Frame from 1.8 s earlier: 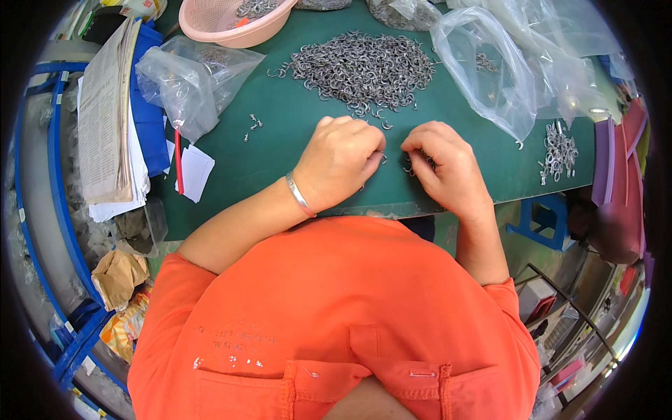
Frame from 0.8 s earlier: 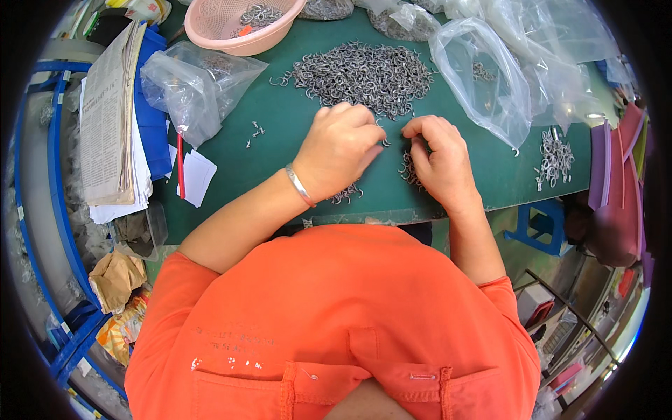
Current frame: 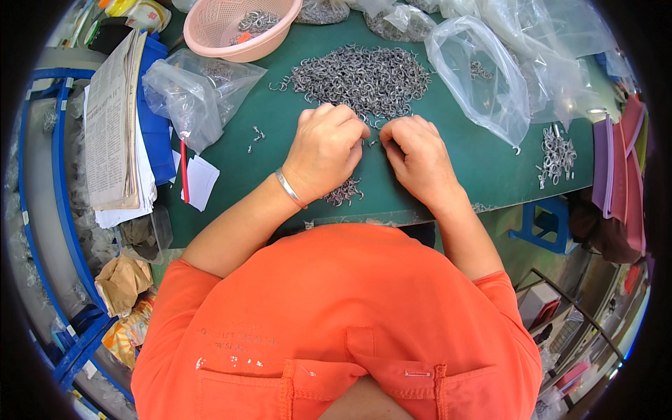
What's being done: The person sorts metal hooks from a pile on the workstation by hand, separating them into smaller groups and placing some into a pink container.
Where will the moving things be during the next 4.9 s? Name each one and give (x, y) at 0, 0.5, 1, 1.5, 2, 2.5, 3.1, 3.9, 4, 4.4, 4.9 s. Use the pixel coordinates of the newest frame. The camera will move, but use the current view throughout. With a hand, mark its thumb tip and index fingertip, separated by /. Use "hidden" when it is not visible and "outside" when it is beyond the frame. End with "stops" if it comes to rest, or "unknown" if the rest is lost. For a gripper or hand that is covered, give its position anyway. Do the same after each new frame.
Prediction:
small grey metal hook: hidden hidden (361, 156) (361, 156) (361, 156) (335, 158) hidden hidden hidden hidden hidden
left hand: (358, 142)/(364, 138) (351, 162)/(352, 157) (341, 147)/(343, 140) (334, 141)/(338, 134) (339, 150)/(339, 145) (327, 160)/(334, 154) (354, 161)/(355, 150) (333, 155)/(335, 151) (342, 150)/(343, 145) (356, 150)/(358, 144) (360, 134)/(364, 128)
right hand: (388, 142)/(387, 139) (374, 174)/(372, 170) (383, 147)/(377, 140) (384, 152)/(382, 147) (378, 166)/(377, 158) (370, 153)/(357, 145) (370, 155)/(366, 147) (372, 137)/(372, 132) (387, 141)/(388, 133) (387, 131)/(386, 127) (395, 136)/(396, 130)

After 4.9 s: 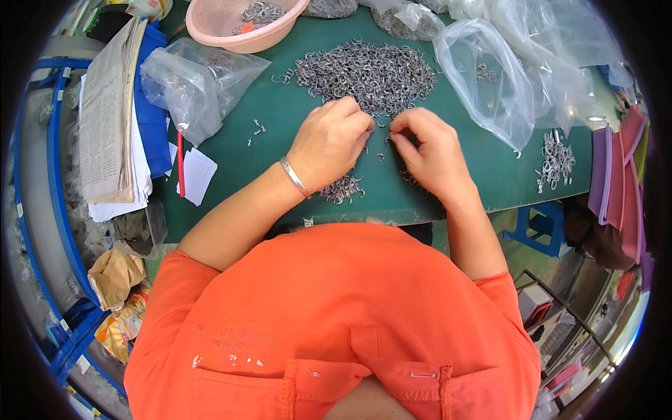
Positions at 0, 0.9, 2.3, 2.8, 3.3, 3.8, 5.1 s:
left hand: (362, 131)/(366, 125) (353, 137)/(357, 132) (378, 158)/(390, 153) (356, 127)/(373, 113) (351, 138)/(357, 128) (342, 142)/(345, 137) (351, 146)/(353, 139)
right hand: (398, 134)/(399, 129) (380, 158)/(380, 154) (407, 152)/(403, 152) (412, 161)/(402, 156) (390, 146)/(374, 131) (385, 141)/(377, 130) (421, 155)/(412, 149)

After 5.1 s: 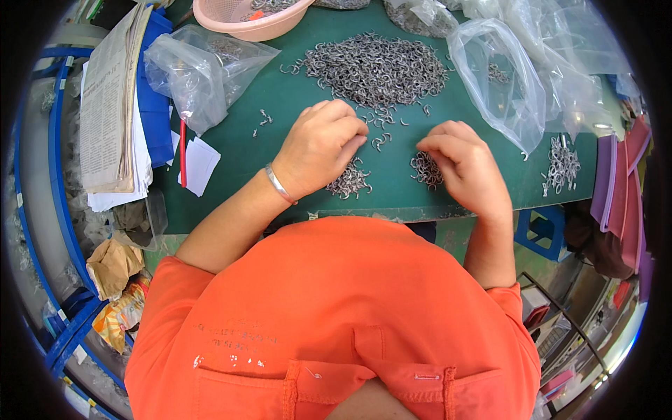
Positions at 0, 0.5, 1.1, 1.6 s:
left hand: (360, 140)/(362, 133) (368, 149)/(373, 135) (369, 139)/(368, 132) (363, 123)/(366, 116)
right hand: (431, 153)/(423, 147) (398, 142)/(400, 140) (377, 155)/(381, 139) (429, 159)/(424, 153)

